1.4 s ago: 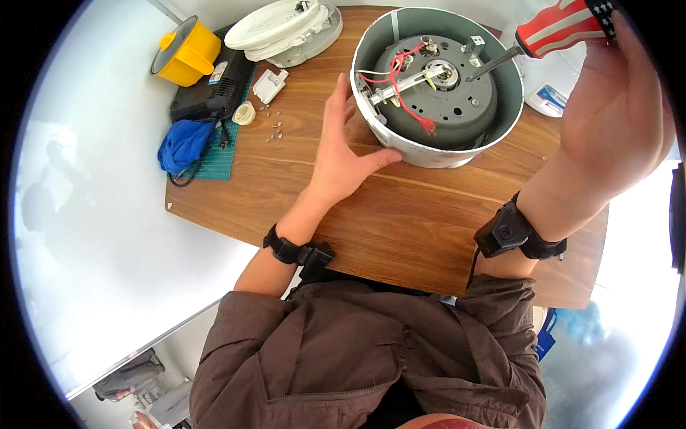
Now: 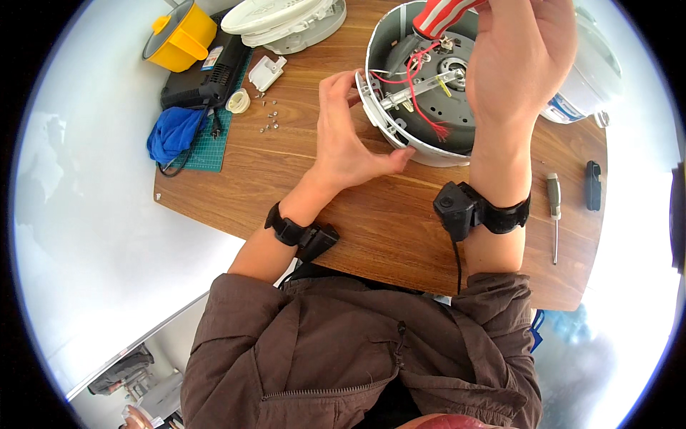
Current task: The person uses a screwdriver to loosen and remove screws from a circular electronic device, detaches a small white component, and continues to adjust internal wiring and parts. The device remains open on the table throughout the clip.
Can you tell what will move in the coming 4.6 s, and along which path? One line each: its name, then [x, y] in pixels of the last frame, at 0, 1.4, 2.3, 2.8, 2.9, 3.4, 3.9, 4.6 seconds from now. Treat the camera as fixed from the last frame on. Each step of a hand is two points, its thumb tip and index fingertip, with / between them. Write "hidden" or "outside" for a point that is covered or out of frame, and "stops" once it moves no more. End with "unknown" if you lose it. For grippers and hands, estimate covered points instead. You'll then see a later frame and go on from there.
round open rice cooker body: [445, 84] [436, 82] [432, 81] [432, 85] [430, 84] [427, 83] [417, 83] [419, 84]
stars-and-stripes screwdriver: [437, 17] [421, 26] [418, 20] [414, 25] [408, 28] [407, 28] [421, 17] [419, 41]
left hand: [402, 145]/[361, 70] [394, 139]/[354, 57] [389, 135]/[353, 57] [385, 138]/[348, 55] [378, 136]/[345, 57] [367, 140]/[345, 63] [363, 145]/[327, 73] [346, 128]/[325, 66]

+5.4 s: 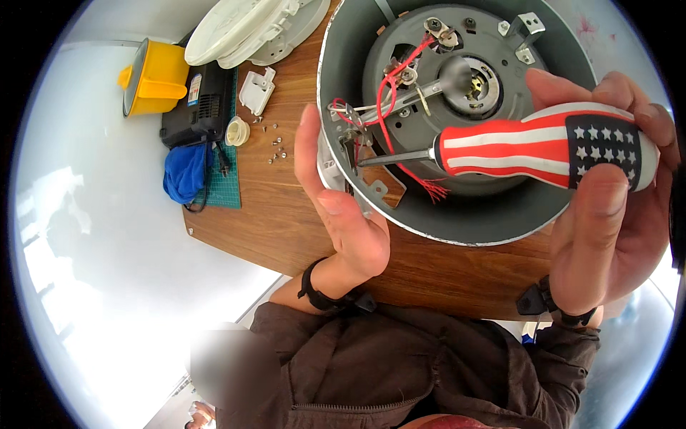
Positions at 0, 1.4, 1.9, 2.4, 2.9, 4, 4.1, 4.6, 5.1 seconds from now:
stars-and-stripes screwdriver: [504, 149] [510, 136] [494, 130] [488, 114] [489, 108] [493, 125] [497, 131] [497, 120] [499, 112]
left hand: [312, 198]/[299, 108] [328, 201]/[321, 117] [331, 194]/[325, 117] [335, 197]/[327, 117] [346, 196]/[332, 122] [334, 195]/[328, 119] stops
right hand: [625, 181]/[629, 96] [616, 134]/[605, 65] [584, 106]/[571, 67] [560, 81]/[549, 64] [552, 100]/[538, 67] [543, 118]/[538, 44] [550, 120]/[541, 41] [550, 114]/[535, 36] [555, 116]/[536, 35]

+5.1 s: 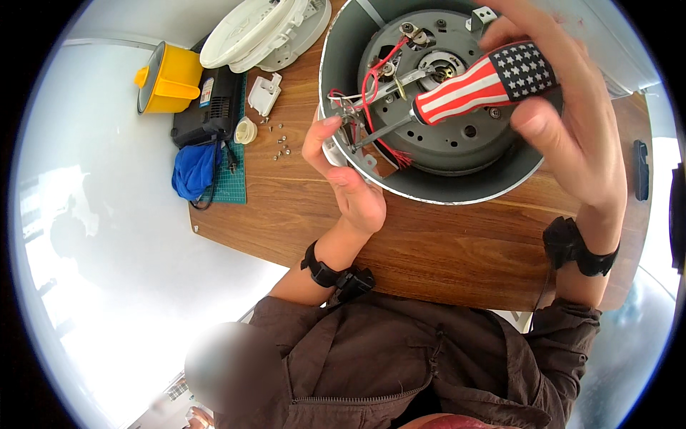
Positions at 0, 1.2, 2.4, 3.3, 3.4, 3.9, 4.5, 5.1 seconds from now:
stars-and-stripes screwdriver: [463, 93] [463, 97] [468, 108] [472, 101] [474, 100] [473, 98] [471, 101] [471, 109]
right hand: [511, 91]/[490, 28] [523, 107]/[498, 34] [536, 116]/[508, 36] [535, 109]/[513, 28] [534, 104]/[513, 31] [546, 92]/[509, 50] [542, 94]/[514, 61] [524, 84]/[508, 49]

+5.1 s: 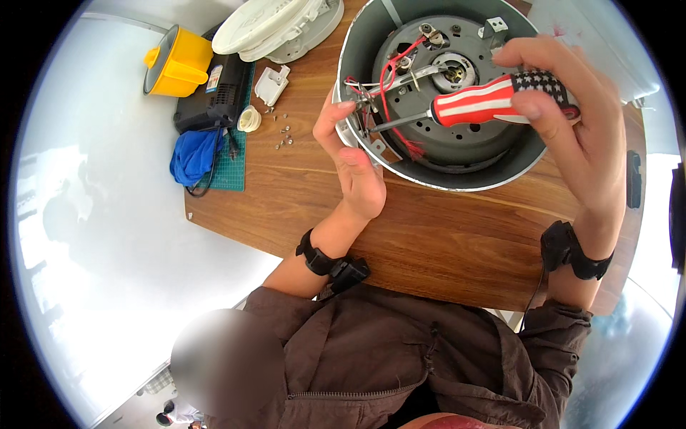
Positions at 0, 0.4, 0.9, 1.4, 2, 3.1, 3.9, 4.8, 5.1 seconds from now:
stars-and-stripes screwdriver: [475, 104] [474, 96] [472, 94] [473, 94] [486, 86] [477, 207] [485, 197] stops
left hand: [347, 153]/[345, 99] [346, 152]/[345, 98] [344, 150]/[341, 98] [347, 149]/[341, 97] [349, 148]/[342, 96] [356, 146]/[362, 90] [369, 144]/[370, 92] [372, 145]/[369, 88] [375, 143]/[370, 86]
right hand: [524, 82]/[511, 53] [516, 82]/[501, 41] [509, 98]/[486, 63] [509, 104]/[484, 73] [528, 91]/[494, 53] [492, 226]/[492, 200] [404, 128]/[411, 123] [397, 122]/[402, 119] [401, 123]/[399, 118]

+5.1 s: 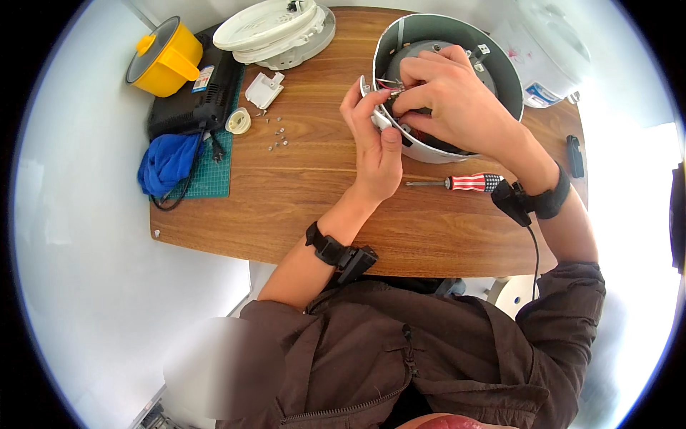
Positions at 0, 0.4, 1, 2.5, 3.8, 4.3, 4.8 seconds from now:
round open rice cooker body: [446, 88] [443, 88] [442, 91] [428, 86] [440, 88] [439, 95] [433, 94]
stars-and-stripes screwdriver: [461, 182] [461, 182] [461, 182] [461, 182] [491, 91] [457, 83] [457, 86]
small metal screw: hidden [517, 101] hidden [290, 165] stops
left hand: [393, 131]/[381, 89] [388, 129]/[355, 86] [390, 133]/[352, 83] [422, 131]/[375, 80] [397, 143]/[351, 86] [402, 146]/[345, 89] [387, 147]/[350, 90]
right hand: [408, 117]/[408, 113] [511, 108]/[518, 97] [520, 167]/[520, 165] [399, 151]/[385, 143] [515, 91]/[521, 76] [475, 68]/[491, 65] [478, 68]/[494, 69]

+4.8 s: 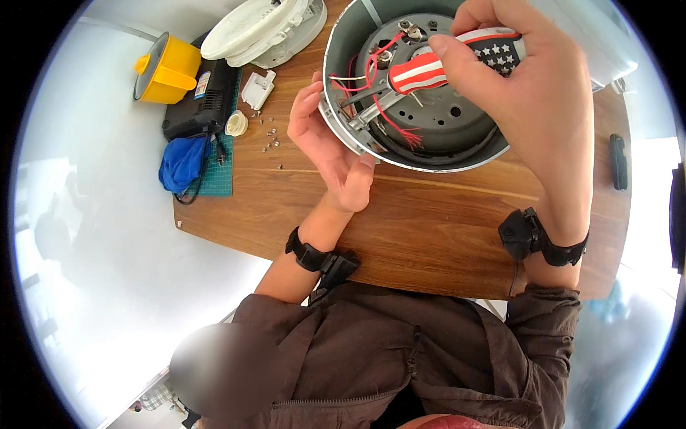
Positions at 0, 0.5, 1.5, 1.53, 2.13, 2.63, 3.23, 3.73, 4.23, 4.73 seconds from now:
round open rice cooker body: [420, 82] [425, 77] [426, 73] [427, 73] [427, 69] [425, 69] [425, 70] [429, 71] [431, 74] [430, 78]
stars-and-stripes screwdriver: [422, 73] [432, 66] [433, 62] [435, 62] [434, 60] [430, 62] [441, 57] [439, 49] [442, 52] [435, 49]
left hand: [366, 150]/[312, 91] [370, 150]/[316, 88] [367, 129]/[316, 78] [367, 128]/[318, 77] [364, 119]/[319, 65] [362, 121]/[321, 69] [357, 122]/[317, 69] [354, 120]/[318, 68] [357, 122]/[322, 67] [354, 124]/[326, 69]
right hand: [442, 44]/[475, 41] [452, 36]/[481, 33] [450, 27]/[474, 31] [452, 27]/[476, 31] [448, 29]/[476, 27] [449, 32]/[464, 30] [468, 10]/[490, 27] [473, 12]/[480, 21] [473, 27]/[489, 19] [483, 26]/[482, 5]

